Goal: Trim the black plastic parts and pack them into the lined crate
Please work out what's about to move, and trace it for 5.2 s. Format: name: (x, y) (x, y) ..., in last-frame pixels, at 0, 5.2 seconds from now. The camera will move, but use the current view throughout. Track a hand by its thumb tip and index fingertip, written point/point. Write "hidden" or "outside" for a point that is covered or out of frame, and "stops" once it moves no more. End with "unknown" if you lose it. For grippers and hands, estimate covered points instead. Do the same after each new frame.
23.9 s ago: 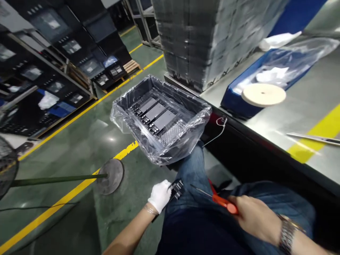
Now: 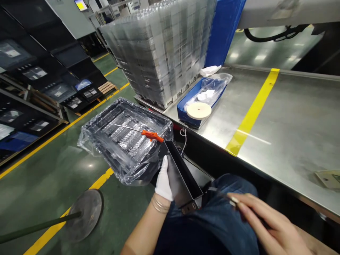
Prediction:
black plastic housing: (180, 177) (178, 188)
slim metal trimming knife: (234, 203) (197, 178)
left hand: (168, 157)/(180, 158) (161, 177)/(168, 175)
right hand: (240, 209)/(229, 200) (209, 191)/(199, 181)

